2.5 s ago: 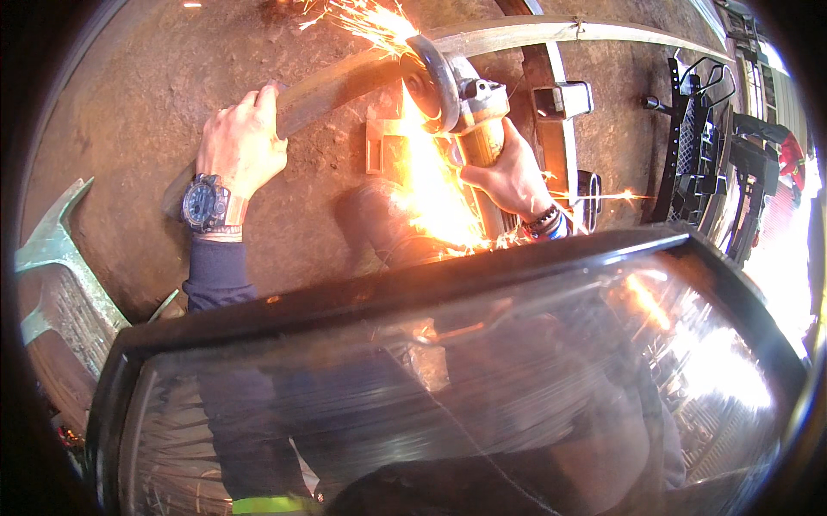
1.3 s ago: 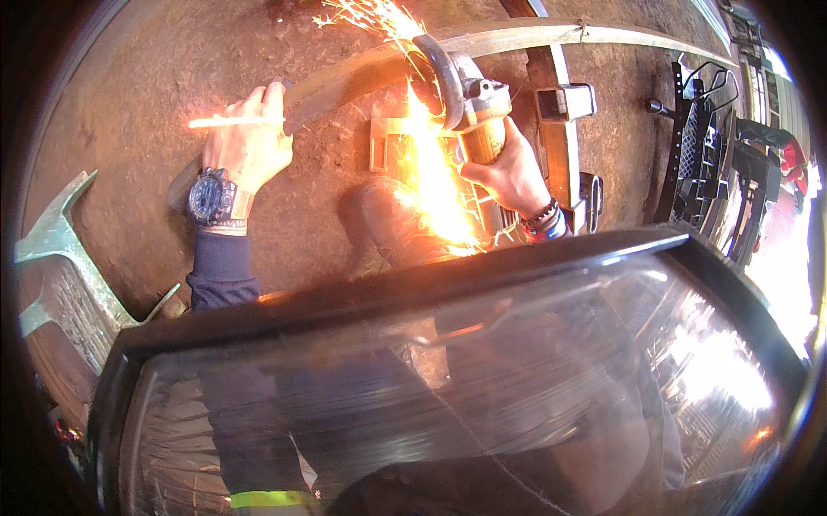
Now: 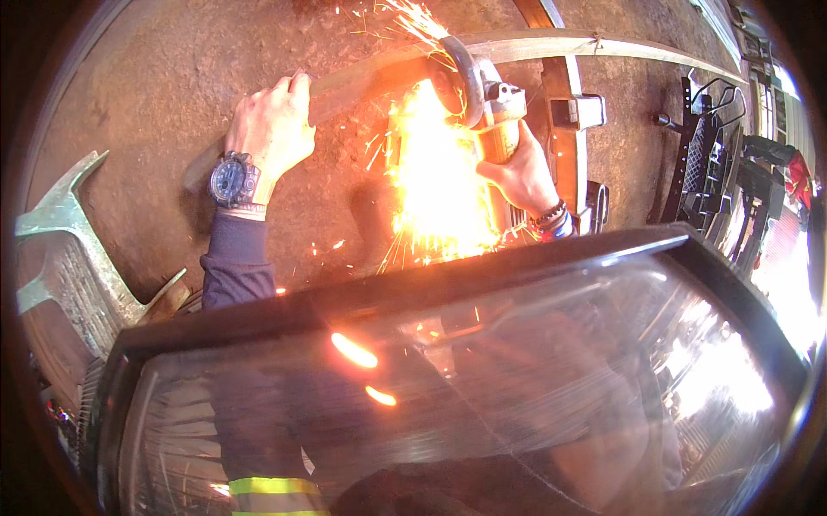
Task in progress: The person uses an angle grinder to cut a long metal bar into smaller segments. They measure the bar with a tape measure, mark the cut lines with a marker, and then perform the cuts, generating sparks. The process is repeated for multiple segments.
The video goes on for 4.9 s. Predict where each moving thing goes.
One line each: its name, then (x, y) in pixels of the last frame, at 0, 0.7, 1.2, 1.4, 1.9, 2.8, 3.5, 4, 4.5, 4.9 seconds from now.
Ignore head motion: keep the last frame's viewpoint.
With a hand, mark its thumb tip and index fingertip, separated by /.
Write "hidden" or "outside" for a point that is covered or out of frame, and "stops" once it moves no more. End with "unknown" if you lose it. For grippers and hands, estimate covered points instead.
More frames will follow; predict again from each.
orange angle grinder: (491, 114) (491, 114) (493, 110) (490, 107) (525, 111) (506, 128) (509, 126) (509, 120) (505, 108) (505, 100)
long steel angle bar: (523, 48) (527, 48) (529, 48) (525, 45) (546, 44) (540, 48) stops
left hand: (302, 123)/(296, 77) (306, 122)/(301, 77) (304, 125)/(302, 76) (305, 123)/(297, 75) (338, 127)/(310, 87) (331, 127)/(307, 103) (335, 127)/(311, 97) (335, 124)/(311, 101) stops
right hand: (476, 160)/(493, 125) (476, 164)/(497, 131) (480, 158)/(498, 124) (477, 156)/(495, 120) (501, 164)/(518, 122) (497, 183)/(518, 150) (494, 182)/(518, 148) (495, 177)/(517, 141) (491, 166)/(511, 129) (491, 157)/(511, 120)

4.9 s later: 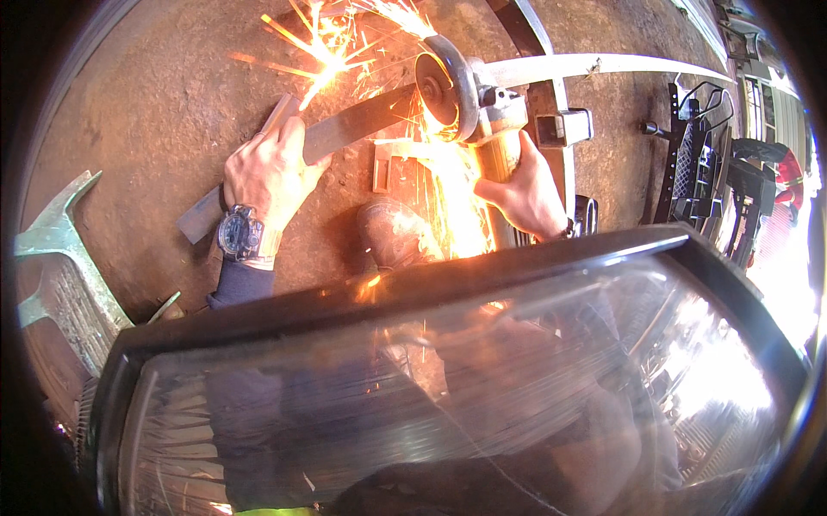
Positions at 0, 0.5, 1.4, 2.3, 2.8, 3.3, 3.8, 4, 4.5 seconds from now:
orange angle grinder: (490, 121) (488, 127) (487, 124) (489, 140) (486, 118) (485, 148) (483, 125) (484, 120) (490, 147)
right hand: (477, 179)/(496, 141) (479, 186)/(498, 146) (475, 182)/(494, 141) (478, 198)/(497, 158) (473, 177)/(498, 142) (480, 208)/(495, 157) (470, 181)/(497, 146) (470, 180)/(497, 142) (477, 196)/(500, 162)

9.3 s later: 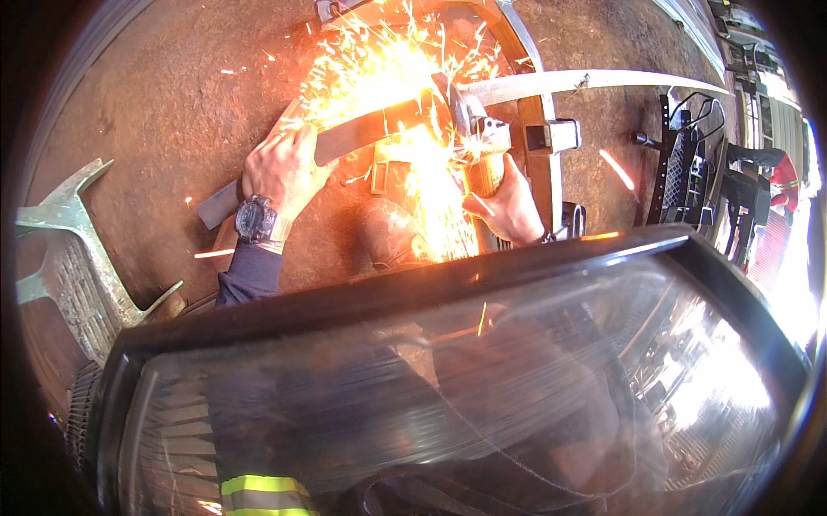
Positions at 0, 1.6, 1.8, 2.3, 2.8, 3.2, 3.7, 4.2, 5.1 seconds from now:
orange angle grinder: hidden (475, 128) (483, 131) (496, 139) (485, 135) (491, 138) (486, 152) (532, 105) (290, 133)
long steel angle bar: (514, 86) (508, 76) (565, 69) stops
short steel angle segment: hidden hidden (306, 135) (276, 124) (306, 127) (312, 129) (213, 133) (220, 152) (220, 152)
left hand: (329, 156)/(308, 133) (327, 151)/(309, 130) (310, 142)/(301, 117) (283, 138)/(258, 118) (307, 143)/(296, 107) (314, 142)/(302, 111) (242, 128)/(210, 127) (438, 218)/(459, 166) (309, 192)/(276, 181)

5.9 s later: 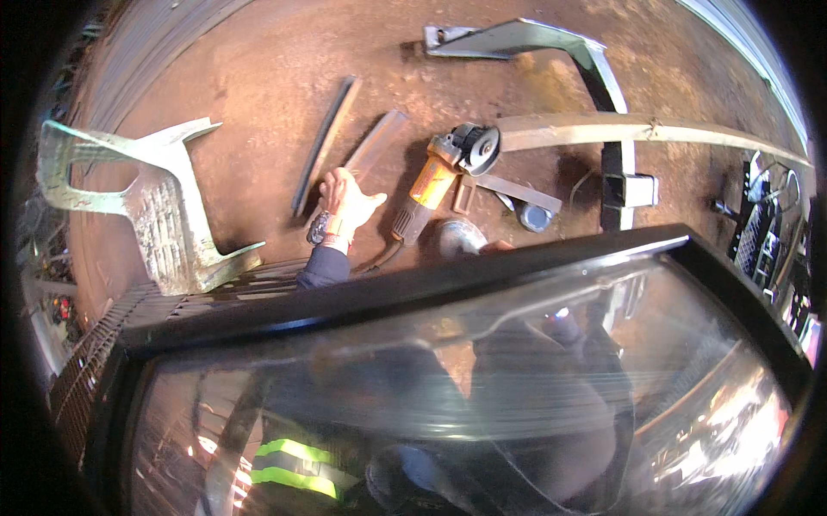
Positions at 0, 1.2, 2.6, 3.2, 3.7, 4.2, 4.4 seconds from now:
short steel angle segment: (324, 142) (234, 69) hidden outside outside stops
left hand: (381, 195)/(351, 172) (232, 94)/(232, 108) unknown
right hand: (490, 271)/(484, 252) (612, 249)/(607, 243) unknown

